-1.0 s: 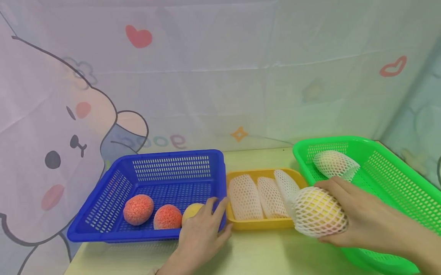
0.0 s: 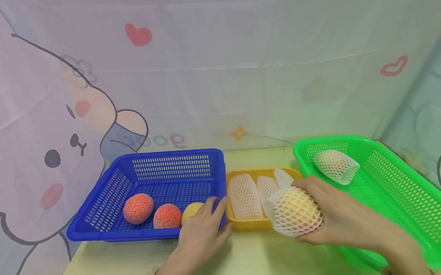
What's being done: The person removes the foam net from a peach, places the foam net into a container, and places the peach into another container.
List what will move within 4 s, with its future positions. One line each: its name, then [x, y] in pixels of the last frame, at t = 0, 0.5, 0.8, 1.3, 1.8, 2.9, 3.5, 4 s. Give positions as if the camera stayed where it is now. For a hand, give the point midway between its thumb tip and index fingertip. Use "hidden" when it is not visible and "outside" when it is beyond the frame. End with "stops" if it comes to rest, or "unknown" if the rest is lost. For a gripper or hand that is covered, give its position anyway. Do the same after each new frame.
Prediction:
yellow peach with red blush: [298, 212] [294, 212] [288, 215] [284, 216] [281, 218] [271, 223] [267, 227] [260, 229]
white foam net sleeve: [294, 212] [291, 212] [285, 215] [281, 216] [278, 218] [269, 223] [265, 229] [260, 232]
left hand: [229, 205] [229, 205] [228, 205] [230, 208] [238, 218] [245, 223] [246, 224] [248, 228]
right hand: [286, 210] [282, 211] [278, 212] [275, 212] [271, 215] [263, 220] [258, 225] [253, 227]

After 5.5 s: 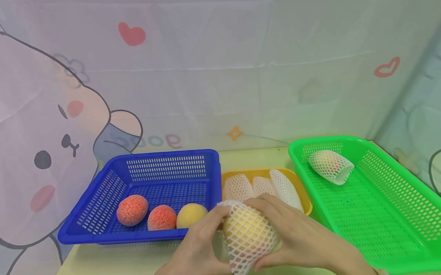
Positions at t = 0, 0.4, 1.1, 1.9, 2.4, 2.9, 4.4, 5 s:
yellow peach with red blush: [247, 231] [246, 229] [244, 227] [240, 225] [238, 223] [236, 222] [232, 220] [230, 217]
white foam net sleeve: [250, 235] [250, 233] [250, 231] [251, 225] [253, 222] [255, 220] [258, 219] [259, 216]
left hand: [236, 232] [239, 231] [235, 228] [233, 224] [232, 220] [232, 218] [229, 217] [226, 215]
right hand: [245, 229] [246, 228] [249, 224] [254, 218] [257, 218] [260, 214] [262, 217] [266, 214]

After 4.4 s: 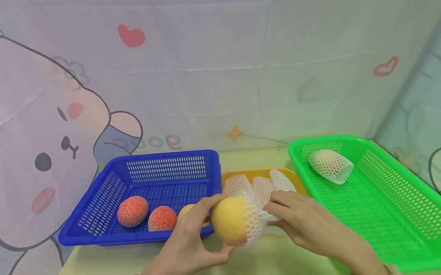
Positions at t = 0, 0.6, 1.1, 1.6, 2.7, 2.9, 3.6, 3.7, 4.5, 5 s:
yellow peach with red blush: [232, 220] [230, 217] [227, 214] [223, 207] [200, 191] [197, 190] [197, 196] [196, 195] [189, 196] [180, 186]
white foam net sleeve: [258, 218] [259, 216] [260, 213] [259, 207] [272, 183] [273, 180] [275, 174] [273, 177] [269, 178] [275, 170]
left hand: [230, 217] [227, 215] [223, 212] [219, 207] [199, 191] [196, 191] [196, 193] [196, 193] [191, 194] [183, 187]
right hand: [262, 217] [266, 214] [266, 211] [268, 205] [285, 182] [286, 178] [279, 179] [278, 180] [273, 179] [275, 175]

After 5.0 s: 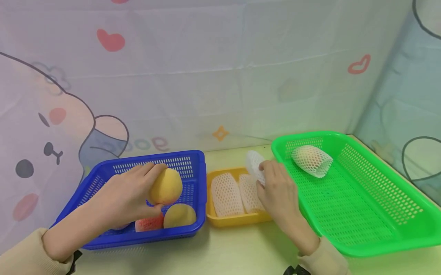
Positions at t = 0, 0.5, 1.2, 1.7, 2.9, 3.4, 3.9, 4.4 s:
yellow peach with red blush: [165, 186] [165, 180] [170, 180] [175, 179] [180, 185] [180, 188] stops
white foam net sleeve: [257, 167] [253, 169] [248, 183] [247, 181] [246, 180] [239, 185] [240, 189] [240, 191]
left hand: [167, 186] [166, 181] [172, 180] [177, 179] [184, 181] stops
right hand: [258, 172] [254, 175] [243, 188] [248, 183] [236, 186] [236, 184] [235, 186] [233, 191]

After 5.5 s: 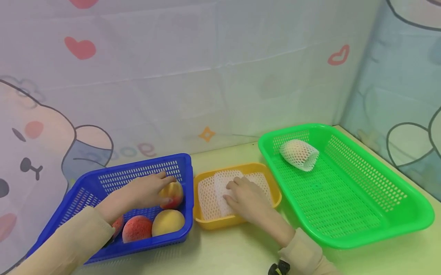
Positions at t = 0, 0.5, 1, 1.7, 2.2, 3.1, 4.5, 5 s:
yellow peach with red blush: [170, 195] hidden hidden [146, 204] stops
left hand: [176, 187] [175, 194] [174, 200] [180, 203] [185, 204] [194, 206] stops
right hand: [224, 190] [225, 189] [225, 188] [226, 185] [227, 185] [235, 189] [254, 191] [264, 187]

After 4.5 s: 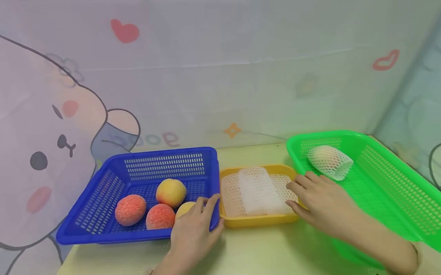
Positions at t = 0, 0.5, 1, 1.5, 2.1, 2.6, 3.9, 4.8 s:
right hand: [284, 194] [294, 191] [301, 186] [309, 173] [317, 156] stops

